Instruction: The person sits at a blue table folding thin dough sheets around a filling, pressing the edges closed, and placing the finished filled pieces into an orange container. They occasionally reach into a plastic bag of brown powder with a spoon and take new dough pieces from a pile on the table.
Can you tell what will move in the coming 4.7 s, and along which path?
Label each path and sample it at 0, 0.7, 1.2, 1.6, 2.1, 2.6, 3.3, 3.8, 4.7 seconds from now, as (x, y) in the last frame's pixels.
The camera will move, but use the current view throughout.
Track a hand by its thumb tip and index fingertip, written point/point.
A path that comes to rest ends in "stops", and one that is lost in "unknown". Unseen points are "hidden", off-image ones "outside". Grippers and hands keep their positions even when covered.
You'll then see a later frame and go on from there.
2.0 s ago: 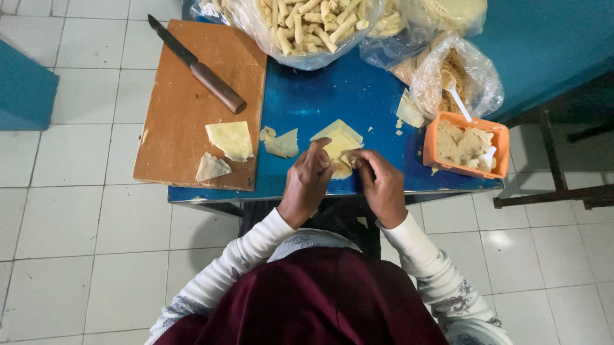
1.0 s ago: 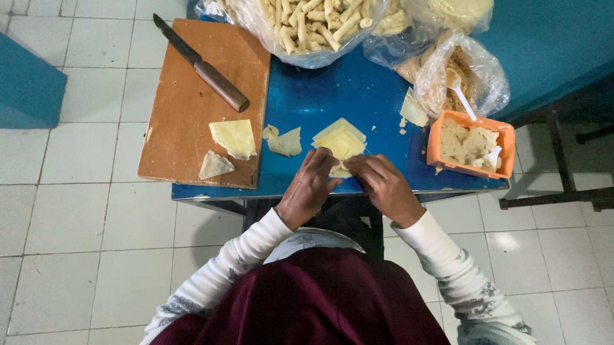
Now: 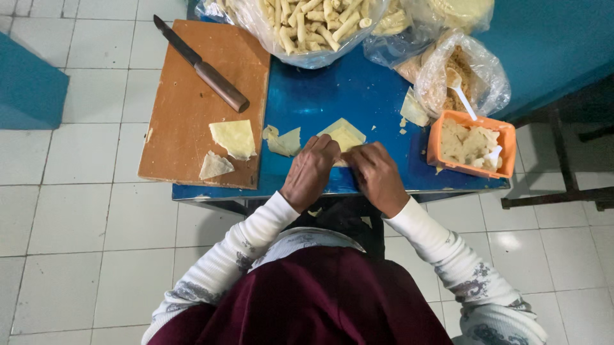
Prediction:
thin yellow dough sheet: (342, 156) (339, 159) (340, 158) (341, 156) (338, 149) (333, 137) hidden hidden hidden
left hand: (330, 158)/(333, 157) (334, 160)/(333, 157) (333, 153)/(332, 152) (337, 158)/(335, 154) (319, 178)/(335, 155) (321, 185)/(335, 159) (320, 184)/(338, 159) (320, 182)/(336, 160) (326, 178)/(333, 160)
right hand: (353, 165)/(345, 154) (346, 167)/(346, 160) (345, 162)/(347, 154) (352, 164)/(343, 150) (354, 153)/(338, 129) (341, 142)/(330, 114) outside (461, 87)/(467, 86) (469, 91)/(468, 88)

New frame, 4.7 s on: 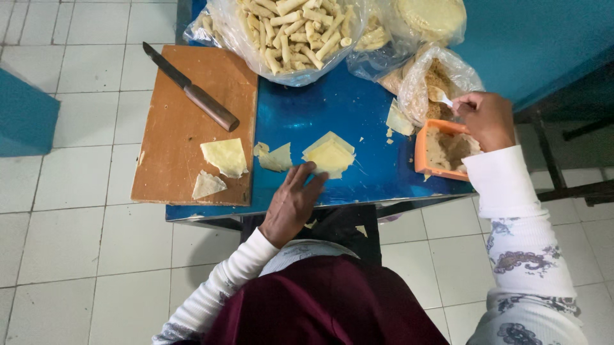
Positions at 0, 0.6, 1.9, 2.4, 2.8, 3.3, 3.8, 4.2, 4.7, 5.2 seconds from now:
white plastic spoon: (447, 102) (354, 157) (439, 118) (449, 105) stops
left hand: (319, 191)/(325, 172) (316, 169)/(306, 162) (323, 170)/(319, 162) (319, 169)/(322, 159) (318, 167)/(322, 160) (317, 167)/(322, 160) (327, 165)/(325, 161) (321, 157)/(324, 154) (326, 156)/(323, 157) (327, 153)/(323, 154)
right hand: (452, 99)/(451, 95) (368, 157)/(367, 153) (448, 133)/(446, 130) (383, 150)/(372, 145) (356, 169)/(355, 157) (342, 177)/(342, 154) (340, 161)/(340, 157) (338, 160)/(335, 154) (332, 166)/(335, 160) (335, 157)/(334, 152)

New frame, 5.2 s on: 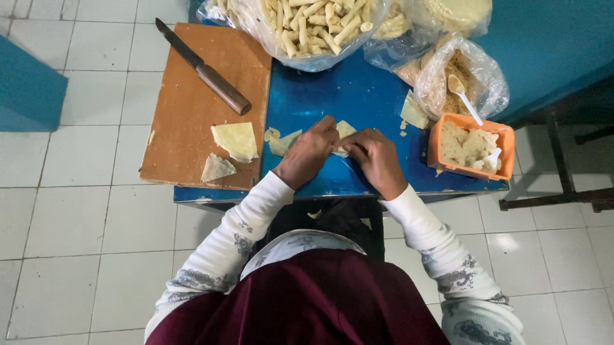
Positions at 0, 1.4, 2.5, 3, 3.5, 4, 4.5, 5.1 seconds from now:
left hand: (336, 143)/(332, 144) (313, 148)/(317, 144) (328, 159)/(327, 148) (326, 160)/(328, 149) (322, 162)/(330, 152) (313, 165)/(325, 149) (322, 163)/(327, 148) (329, 166)/(336, 153)
right hand: (344, 147)/(343, 143) (363, 165)/(344, 149) (366, 172)/(350, 153) (369, 162)/(367, 141) (361, 158)/(363, 136) (359, 155)/(365, 139) (359, 155)/(362, 141) (353, 171)/(354, 143)

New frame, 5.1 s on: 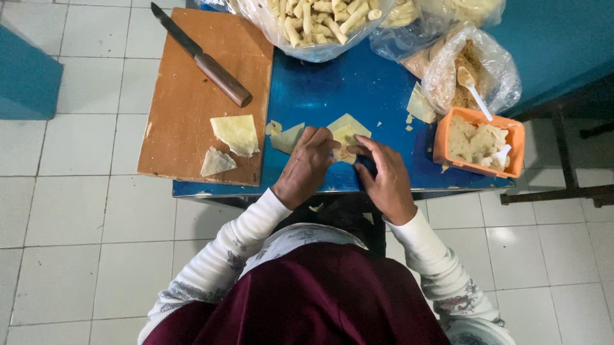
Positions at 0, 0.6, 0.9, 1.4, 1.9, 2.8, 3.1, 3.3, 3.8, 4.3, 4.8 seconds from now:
left hand: (332, 160)/(338, 147) (333, 146)/(336, 145) (336, 138)/(338, 137) (334, 153)/(337, 143) (336, 141)/(337, 141) (336, 134)/(334, 136) stops
right hand: (356, 166)/(358, 137) (352, 149)/(348, 142) (350, 143)/(350, 138) (347, 155)/(349, 143) (346, 152)/(349, 147) (348, 156)/(351, 151) (363, 148)/(358, 142) (348, 149)/(350, 143) (350, 158)/(352, 154) (350, 150)/(350, 146) (365, 157)/(364, 148)

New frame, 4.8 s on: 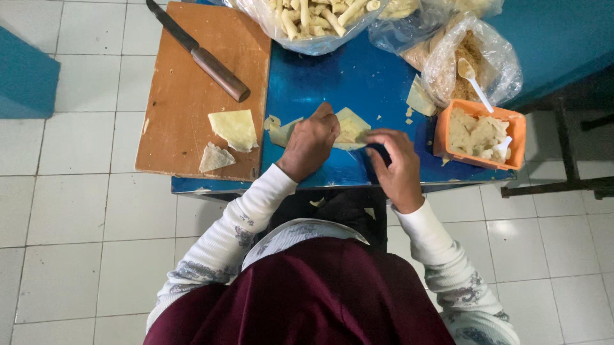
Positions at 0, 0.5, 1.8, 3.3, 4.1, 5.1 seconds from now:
thin yellow dough sheet: hidden hidden hidden (350, 135) (350, 143) (337, 150)
left hand: (334, 128)/(331, 132) (340, 143)/(334, 139) (340, 134)/(339, 130) (329, 137)/(333, 132) (337, 136)/(337, 128) (315, 155)/(315, 133)
right hand: (365, 152)/(364, 142) (349, 142)/(349, 136) (353, 141)/(350, 130) outside (484, 81)/(481, 84) (486, 83)/(482, 84)

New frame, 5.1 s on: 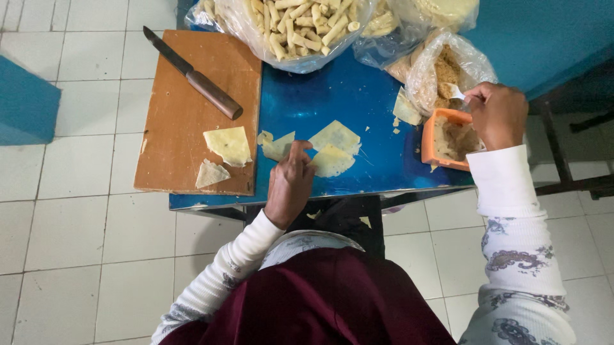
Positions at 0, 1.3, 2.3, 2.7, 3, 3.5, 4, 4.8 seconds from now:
white plastic spoon: (461, 95) (353, 162) (463, 93) stops
thin yellow dough sheet: (331, 161) (332, 165) (334, 161) (332, 160) (331, 160) (331, 159) (330, 171) (333, 177)
left hand: (309, 167)/(308, 146) (318, 164)/(315, 143) (322, 173)/(323, 154) (321, 171)/(322, 155) (324, 175)/(327, 162) (317, 161)/(323, 157) (326, 176)/(325, 169) (324, 182)/(321, 176)
right hand: (470, 91)/(466, 92) (368, 168)/(357, 162) (374, 159)/(367, 157) (345, 181)/(348, 162) (340, 174)/(340, 162) (339, 158)/(340, 151) (333, 177)/(332, 169) (331, 185)/(331, 173)

